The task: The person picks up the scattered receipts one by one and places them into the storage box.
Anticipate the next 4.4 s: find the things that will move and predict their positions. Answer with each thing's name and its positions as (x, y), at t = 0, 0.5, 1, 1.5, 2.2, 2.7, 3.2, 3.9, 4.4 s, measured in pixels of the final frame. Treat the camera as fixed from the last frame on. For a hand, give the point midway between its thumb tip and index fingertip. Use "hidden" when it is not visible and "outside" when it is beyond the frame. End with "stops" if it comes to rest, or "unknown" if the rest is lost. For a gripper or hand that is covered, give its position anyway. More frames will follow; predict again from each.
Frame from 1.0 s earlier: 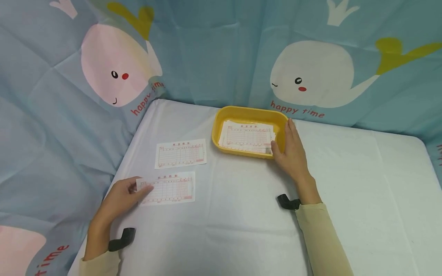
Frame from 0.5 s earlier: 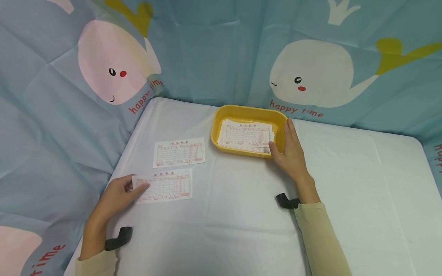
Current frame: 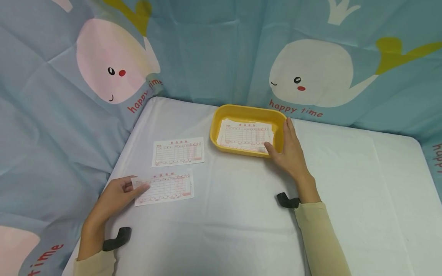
white receipt with red print: (164, 188) (165, 183) (175, 162) (194, 146) (227, 127) (242, 126) (249, 125) (247, 134) (247, 134)
left hand: (140, 188) (142, 183) (148, 163) (170, 143) (198, 124) (217, 122) (232, 114) (232, 112) (201, 103)

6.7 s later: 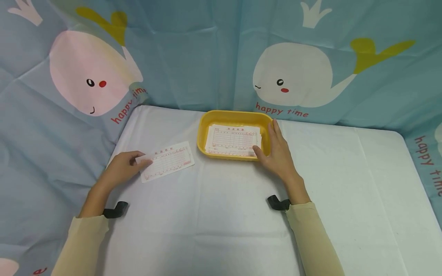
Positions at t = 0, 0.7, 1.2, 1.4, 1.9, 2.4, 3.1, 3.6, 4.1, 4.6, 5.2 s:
white receipt with red print: (165, 162) (162, 163) (160, 160) (160, 160) (165, 159) (157, 149) (180, 136) (202, 129) (214, 130) (229, 131) (238, 137)
left hand: (142, 161) (141, 163) (138, 161) (137, 160) (137, 164) (131, 156) (155, 136) (180, 128) (192, 127) (202, 130) (213, 125)

